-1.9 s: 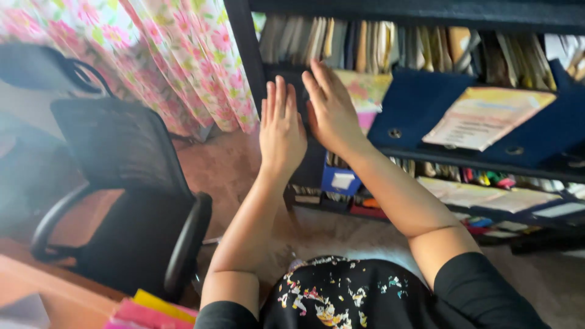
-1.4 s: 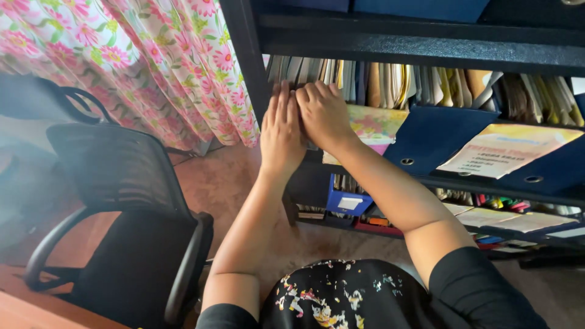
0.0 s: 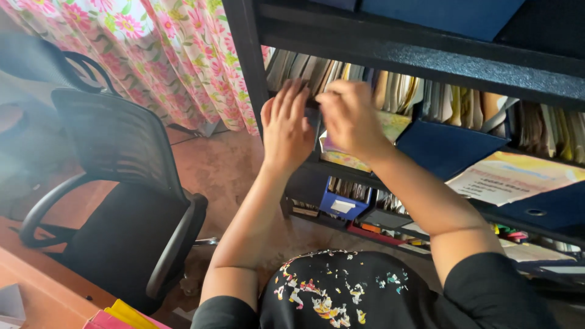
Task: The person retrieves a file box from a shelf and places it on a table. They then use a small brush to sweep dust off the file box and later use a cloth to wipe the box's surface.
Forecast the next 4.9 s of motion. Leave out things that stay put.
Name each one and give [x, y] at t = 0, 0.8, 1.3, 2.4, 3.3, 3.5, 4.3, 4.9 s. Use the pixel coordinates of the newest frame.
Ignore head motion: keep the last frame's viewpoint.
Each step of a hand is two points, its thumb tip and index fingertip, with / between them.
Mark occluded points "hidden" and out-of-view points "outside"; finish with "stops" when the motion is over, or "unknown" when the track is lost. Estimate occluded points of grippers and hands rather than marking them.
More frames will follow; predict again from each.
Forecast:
floral file box full of folders: [370, 126] [353, 108] [340, 118] [345, 143] [316, 159] [317, 152] [316, 147] [323, 160]
left hand: [305, 124]/[307, 88] [318, 127]/[329, 98] [302, 154]/[298, 148] [322, 191]/[322, 160] [289, 201]/[266, 161] [294, 189]/[269, 156] [289, 196]/[274, 178] [289, 201]/[274, 181]
right hand: [321, 106]/[319, 96] [329, 109]/[343, 105] [301, 184]/[316, 187] [402, 235]/[411, 201] [351, 195]/[326, 186] [357, 187]/[327, 184] [352, 159]/[355, 154] [346, 188]/[352, 182]

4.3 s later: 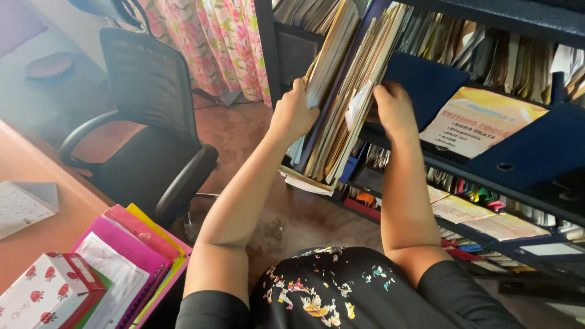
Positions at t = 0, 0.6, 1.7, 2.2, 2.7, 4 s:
floral file box full of folders: [338, 101] [345, 110] [338, 142] [329, 149] [220, 222] outside
left hand: [315, 109]/[304, 94] [315, 114]/[303, 98] [283, 202]/[279, 174] [259, 247]/[252, 213] outside outside
right hand: [372, 88]/[374, 89] [365, 96]/[370, 100] [334, 185]/[339, 177] [328, 223]/[327, 200] [208, 324]/[205, 304] outside

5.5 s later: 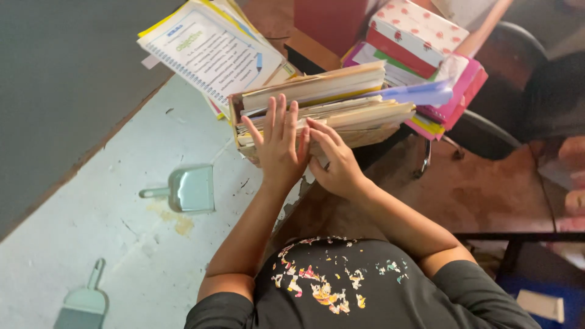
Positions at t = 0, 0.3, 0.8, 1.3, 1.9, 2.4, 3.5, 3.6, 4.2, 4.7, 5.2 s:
floral file box full of folders: [324, 114] [333, 134] stops
small mint-green hand brush: [84, 303] [84, 303] [84, 303] [84, 303] [78, 326] [129, 227] [243, 243] [235, 258] outside outside outside
small mint-green dustpan: [187, 189] [187, 189] [187, 189] [187, 189] [187, 209] [249, 206] stops
left hand: [307, 127]/[296, 101] [276, 146]/[256, 125] [196, 233]/[145, 230] [120, 278]/[73, 272] [99, 280]/[98, 279] [140, 222]/[132, 211] [230, 248]/[205, 241] [219, 266]/[192, 260] outside outside outside
right hand: [310, 158]/[306, 130] [292, 168]/[278, 146] [222, 215]/[197, 193] [140, 247]/[106, 228] [160, 237]/[138, 221] [163, 245]/[152, 221] [251, 235]/[244, 227] [243, 249]/[235, 242] outside outside outside

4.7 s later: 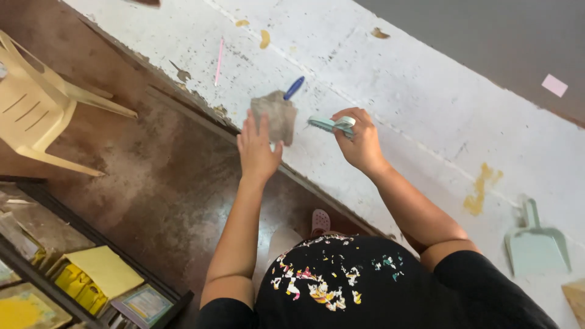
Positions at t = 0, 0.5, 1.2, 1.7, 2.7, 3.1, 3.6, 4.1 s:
floral file box full of folders: [577, 300] [577, 300] [577, 300] [577, 300] [577, 300] [577, 299] [579, 294] outside
small mint-green hand brush: [333, 125] [323, 126] [405, 159] [557, 325] outside outside outside outside
grey cleaning cloth: [274, 116] [284, 129] [356, 130] [511, 267] outside stops
left hand: [282, 146]/[264, 115] [281, 137]/[274, 94] [365, 133]/[357, 116] [508, 271]/[500, 241] outside outside outside outside
right hand: [336, 130]/[332, 123] [318, 125]/[315, 118] [407, 162]/[411, 155] outside outside outside outside outside

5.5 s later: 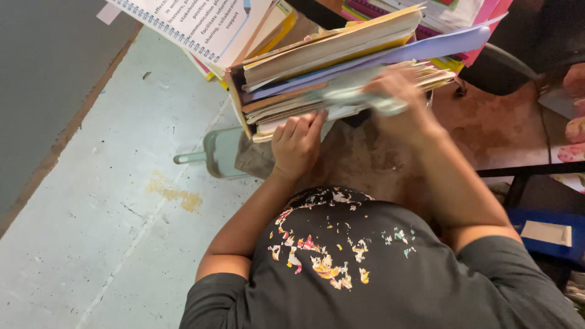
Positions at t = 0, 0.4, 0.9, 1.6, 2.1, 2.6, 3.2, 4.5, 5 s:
floral file box full of folders: [324, 82] [326, 78] [325, 78] [327, 75] [324, 72] [332, 73] [328, 74] stops
small mint-green hand brush: [356, 94] [490, 53] [351, 84] [317, 98] [350, 91] [511, 64] [404, 73] [269, 124] [412, 60]
left hand: [319, 118]/[324, 111] [312, 115]/[316, 101] [312, 116]/[317, 106] [309, 123]/[321, 105] [309, 117]/[319, 107] [319, 121]/[325, 107] [314, 118]/[320, 106] [307, 128]/[303, 123] [306, 119]/[314, 106]
right hand: [374, 94]/[366, 92] [494, 54]/[510, 53] [362, 76]/[372, 81] [337, 87]/[338, 92] [345, 92]/[361, 89] [508, 59]/[576, 60] [406, 69]/[423, 70] [305, 107]/[308, 111] [404, 71]/[439, 67]

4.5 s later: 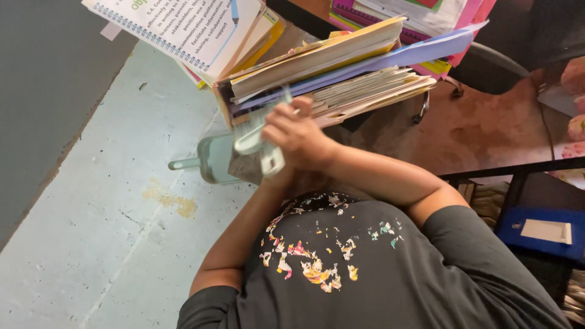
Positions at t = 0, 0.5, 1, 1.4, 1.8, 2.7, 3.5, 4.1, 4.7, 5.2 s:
floral file box full of folders: [315, 80] [311, 84] [317, 89] [318, 85] [318, 90] [316, 87] [318, 90] [325, 98] stops
small mint-green hand brush: [261, 135] [398, 70] [444, 59] [291, 131] [480, 72] [406, 67] [514, 93] [526, 114] [485, 90] [376, 90]
left hand: [299, 138]/[296, 133] [297, 130]/[304, 117] [309, 133]/[311, 124] [293, 136]/[293, 135] [303, 133]/[308, 119] [301, 131]/[307, 119] [295, 132]/[298, 103] [301, 147]/[308, 123] [309, 151]/[314, 120] [304, 151]/[314, 120]
right hand: [295, 118]/[298, 121] [392, 80]/[424, 76] [453, 52]/[468, 55] [291, 147]/[299, 131] [461, 75]/[497, 71] [390, 64]/[405, 72] [521, 86]/[555, 93] [548, 118]/outside [517, 97]/[512, 102] [369, 94]/[373, 92]

